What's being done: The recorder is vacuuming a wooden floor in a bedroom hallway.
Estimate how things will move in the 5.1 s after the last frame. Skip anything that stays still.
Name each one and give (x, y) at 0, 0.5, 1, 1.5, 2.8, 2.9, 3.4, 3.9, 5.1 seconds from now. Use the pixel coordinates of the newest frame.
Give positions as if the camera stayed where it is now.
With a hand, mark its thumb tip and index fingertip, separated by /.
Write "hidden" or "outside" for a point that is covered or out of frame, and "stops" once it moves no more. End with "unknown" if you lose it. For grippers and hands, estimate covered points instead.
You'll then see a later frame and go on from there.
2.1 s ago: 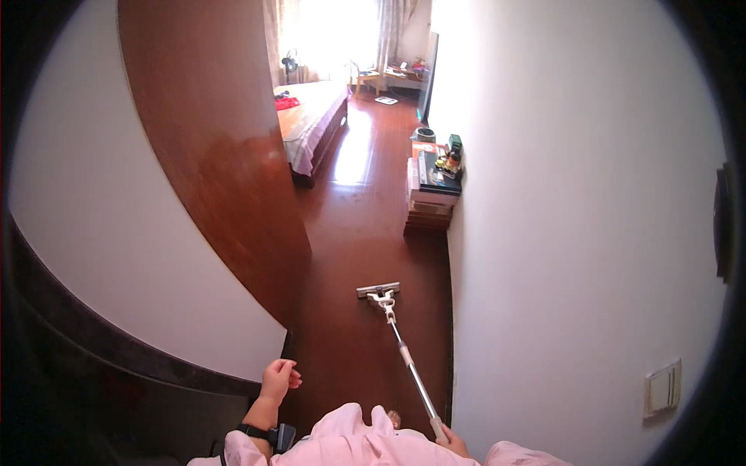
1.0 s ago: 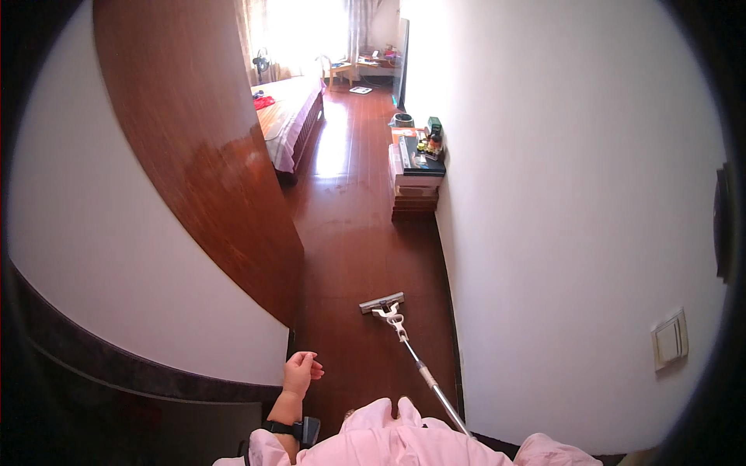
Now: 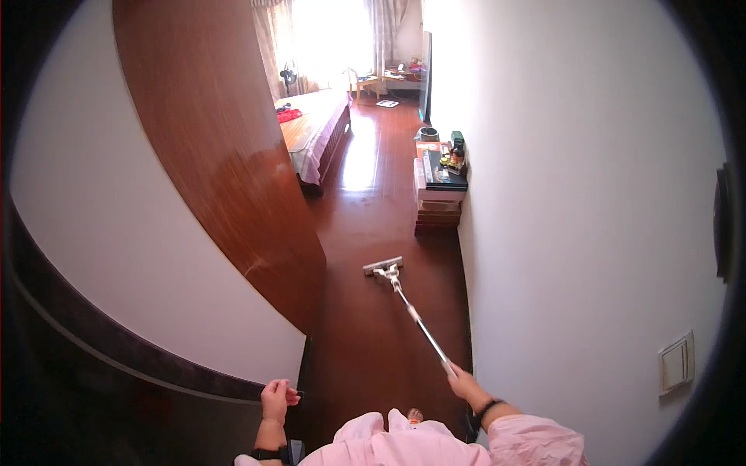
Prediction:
white sponge mop with metal pole: (411, 310) (426, 361) (405, 275) (430, 355) (431, 339) (434, 358) (424, 331) (409, 281) (406, 275)
left hand: (283, 381)/(288, 383) (320, 362)/(325, 365) (275, 394)/(280, 397) (305, 368)/(310, 370) (293, 377)/(299, 379) (299, 372)/(305, 375) (287, 386)/(293, 388) (277, 401)/(282, 402) (265, 411)/(272, 412)
right hand: (450, 371)/(448, 360) (472, 432)/(476, 419) (423, 326)/(424, 315) (473, 435)/(476, 422) (475, 425)/(478, 409) (478, 450)/(484, 435) (469, 417)/(471, 401) (425, 331)/(426, 321) (418, 328)/(419, 317)

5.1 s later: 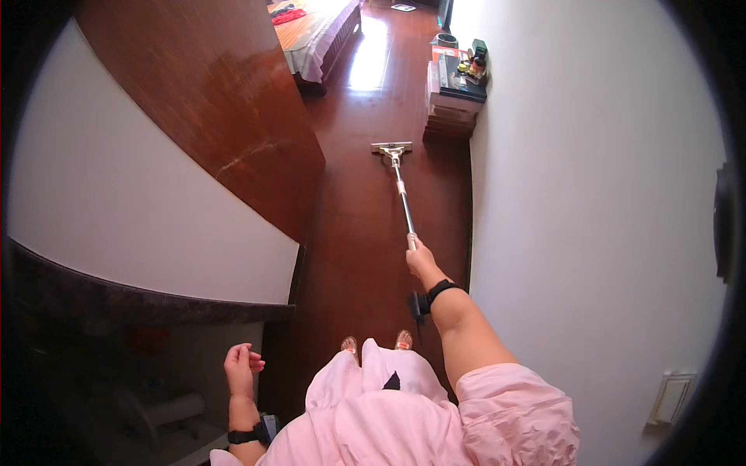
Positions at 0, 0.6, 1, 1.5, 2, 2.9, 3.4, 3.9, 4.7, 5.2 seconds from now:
white sponge mop with metal pole: (401, 186) (427, 306) (419, 250) (405, 188) (424, 292) (402, 197) (419, 289) (408, 223) (424, 292) (407, 224)
left hand: (242, 345)/(250, 345) (284, 301)/(291, 303) (268, 306)/(275, 307) (244, 334)/(251, 334) (283, 293)/(289, 295) (251, 330)/(257, 330) (285, 294)/(291, 295) (255, 325)/(261, 326) (287, 295)/(293, 298) (251, 316)/(258, 317)
right hand: (410, 247)/(413, 234) (463, 426)/(471, 410) (452, 356)/(459, 339) (420, 243)/(422, 234) (465, 381)/(469, 364) (408, 270)/(415, 252) (459, 389)/(466, 371) (432, 315)/(435, 296) (457, 403)/(465, 385) (436, 314)/(441, 298)

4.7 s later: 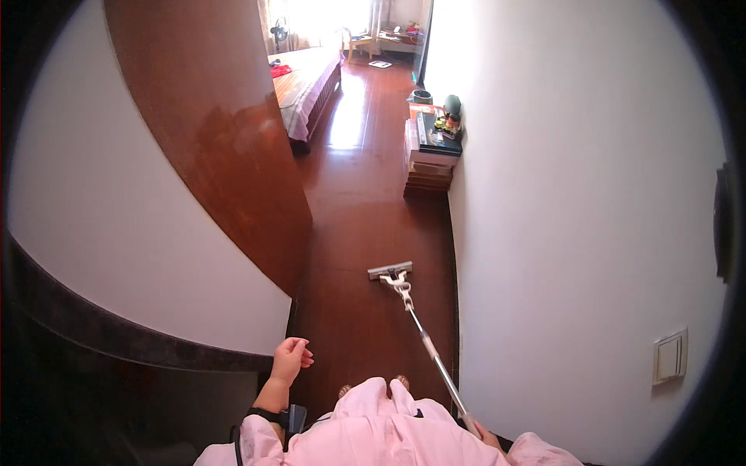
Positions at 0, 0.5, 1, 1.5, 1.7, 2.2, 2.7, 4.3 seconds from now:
white sponge mop with metal pole: (424, 334) (405, 275) (392, 256) (421, 332) (415, 314) (418, 236) (427, 324) (434, 327)
left hand: (302, 341)/(307, 344) (267, 361)/(272, 363) (254, 383)/(260, 384) (295, 345)/(301, 347) (282, 354)/(288, 356) unknown
right hand: (468, 430)/(473, 413) (438, 353)/(441, 338) (413, 320)/(414, 303) (469, 428)/(476, 411) (449, 415)/(456, 397) (423, 293)/(428, 280) (474, 423)/(478, 407) (470, 436)/(475, 423)

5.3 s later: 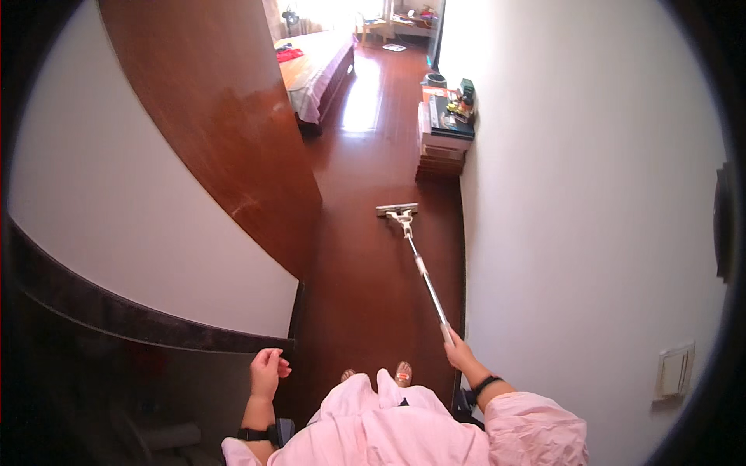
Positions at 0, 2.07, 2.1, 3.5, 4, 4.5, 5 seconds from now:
white sponge mop with metal pole: (420, 261) (445, 417) (445, 418) (422, 411) (417, 304) (435, 397) (427, 372)
left hand: (274, 351)/(281, 353) (279, 426)/(287, 427) (275, 427)/(283, 428) (284, 437)/(289, 437) (244, 464)/(250, 464) (279, 436)/(285, 436) (258, 440)/(265, 440)
right hand: (447, 343)/(449, 327) outside outside outside (425, 365)/(428, 351) outside (441, 455)/(449, 441)

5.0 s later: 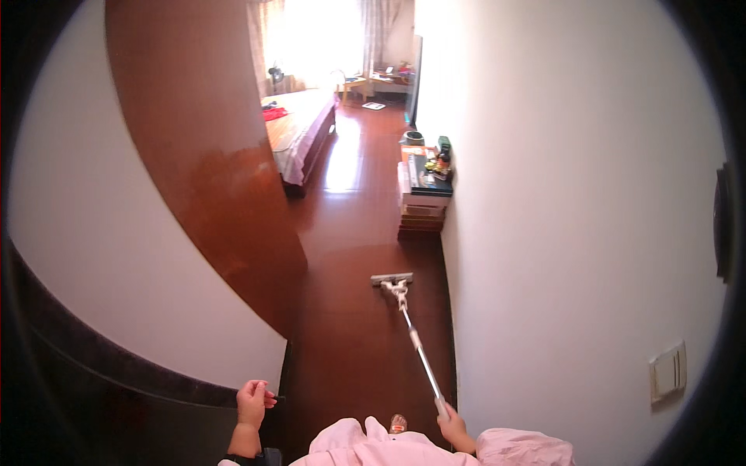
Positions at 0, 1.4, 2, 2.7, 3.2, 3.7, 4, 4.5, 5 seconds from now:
white sponge mop with metal pole: (413, 332) (408, 323) (399, 322) (414, 378) (392, 284) (412, 354) (411, 370) (395, 284) (407, 343)
left hand: (260, 382)/(266, 385) (258, 401)/(264, 402) (257, 399)/(264, 401) (282, 379)/(287, 381) (239, 419)/(245, 421) (269, 380)/(274, 382) (286, 370)/(292, 372) (253, 409)/(259, 410) (288, 387)/(293, 389)
right hand: (440, 416)/(445, 402) (446, 404)/(450, 389) (440, 393)/(439, 378) (458, 447)/(462, 430) (408, 340)/(407, 325) (470, 437)/(473, 421) (459, 447)/(464, 432) (420, 338)/(421, 328) (459, 428)/(463, 413)

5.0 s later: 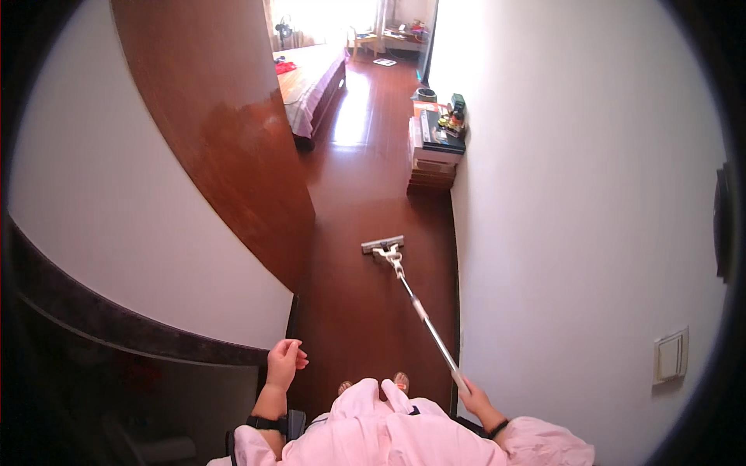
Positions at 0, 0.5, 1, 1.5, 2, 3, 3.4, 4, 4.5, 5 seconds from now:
white sponge mop with metal pole: (415, 301) (407, 269) (398, 238) (426, 325) (417, 303) (424, 343) (423, 315) (404, 251) (427, 342) (408, 267)
left hand: (295, 343)/(300, 345) (296, 332)/(301, 335) (248, 377)/(254, 378) (291, 333)/(297, 336) (268, 342)/(275, 343) (288, 336)/(294, 338) (276, 343)/(283, 345) (252, 366)/(259, 367) (300, 323)/(305, 325) (257, 359)/(263, 360)

